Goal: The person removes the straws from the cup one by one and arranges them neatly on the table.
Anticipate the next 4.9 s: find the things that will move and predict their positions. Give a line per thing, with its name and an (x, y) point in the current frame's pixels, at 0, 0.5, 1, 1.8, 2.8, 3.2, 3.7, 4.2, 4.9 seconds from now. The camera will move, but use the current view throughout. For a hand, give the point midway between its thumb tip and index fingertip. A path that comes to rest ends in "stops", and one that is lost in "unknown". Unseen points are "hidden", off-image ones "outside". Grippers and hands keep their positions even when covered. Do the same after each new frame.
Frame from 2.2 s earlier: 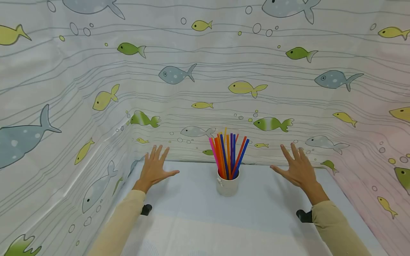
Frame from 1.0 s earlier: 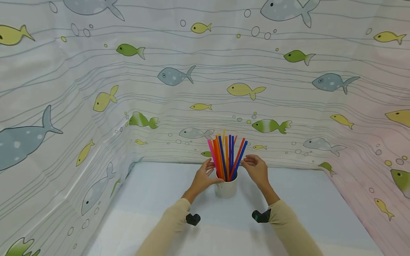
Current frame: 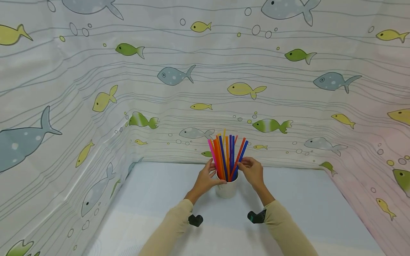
blue straw: (239, 161) (240, 160) (246, 153) (257, 149) (253, 188) (251, 194) (251, 198) stops
right hand: (236, 162) (237, 160) (245, 147) (256, 141) (249, 178) (248, 184) (246, 188) (245, 189) (248, 181)

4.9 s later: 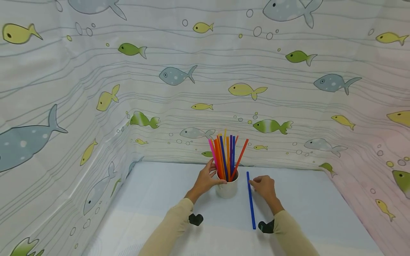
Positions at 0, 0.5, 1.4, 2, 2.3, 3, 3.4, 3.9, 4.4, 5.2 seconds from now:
red-orange straw: (240, 159) (240, 159) (239, 159) (240, 159) (240, 157) (246, 144) (257, 135) (261, 152) (261, 168) (257, 190)
right hand: (248, 182) (244, 160) (234, 162) (234, 162) (235, 160) (244, 140) (254, 131) (258, 145) (258, 160) (254, 182)

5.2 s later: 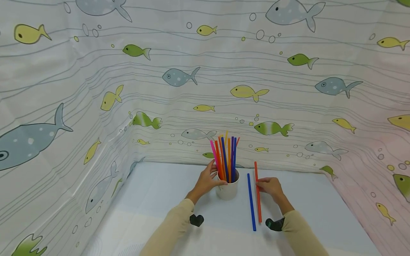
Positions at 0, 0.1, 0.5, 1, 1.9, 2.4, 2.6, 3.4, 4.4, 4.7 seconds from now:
red-orange straw: (258, 192) (257, 193) (256, 197) (255, 199) stops
right hand: (254, 184) (254, 185) (252, 189) (252, 191) (251, 192) (252, 189) (251, 182) (235, 160) (231, 162) (232, 161)

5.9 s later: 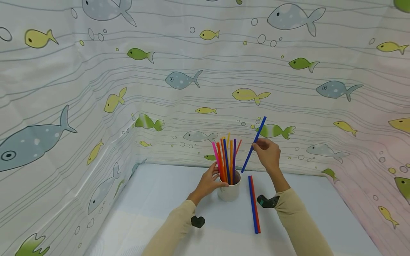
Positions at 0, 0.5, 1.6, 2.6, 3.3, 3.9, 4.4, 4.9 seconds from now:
blue straw: (254, 144) (261, 156) (260, 191) (258, 198) stops
right hand: (252, 142) (258, 151) (256, 184) (254, 192) (254, 193) (254, 182) (249, 162) (236, 160)

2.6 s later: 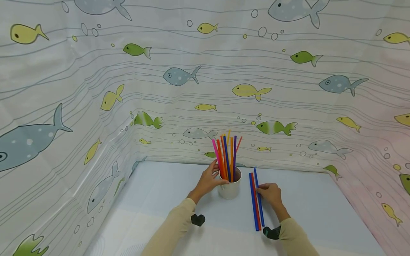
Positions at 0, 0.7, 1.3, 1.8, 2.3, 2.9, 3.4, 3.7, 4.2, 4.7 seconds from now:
purple straw: (234, 158) (234, 158) (234, 158) (234, 158) (234, 158) (234, 158) (234, 158) (235, 157) (238, 153) (245, 144)
right hand: (255, 190) (255, 191) (255, 180) (249, 159) (236, 158) (231, 160) (231, 160) (231, 158) (235, 151) (243, 139)

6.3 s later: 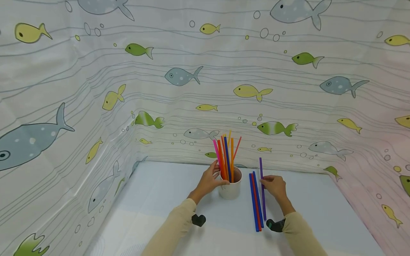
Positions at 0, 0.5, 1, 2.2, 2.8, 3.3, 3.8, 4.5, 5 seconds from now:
purple straw: (263, 188) (262, 195) (262, 197) (261, 198) (261, 199) (261, 199) hidden hidden hidden
right hand: (259, 181) (258, 188) (258, 189) (258, 186) (250, 165) (236, 160) (230, 162) stops

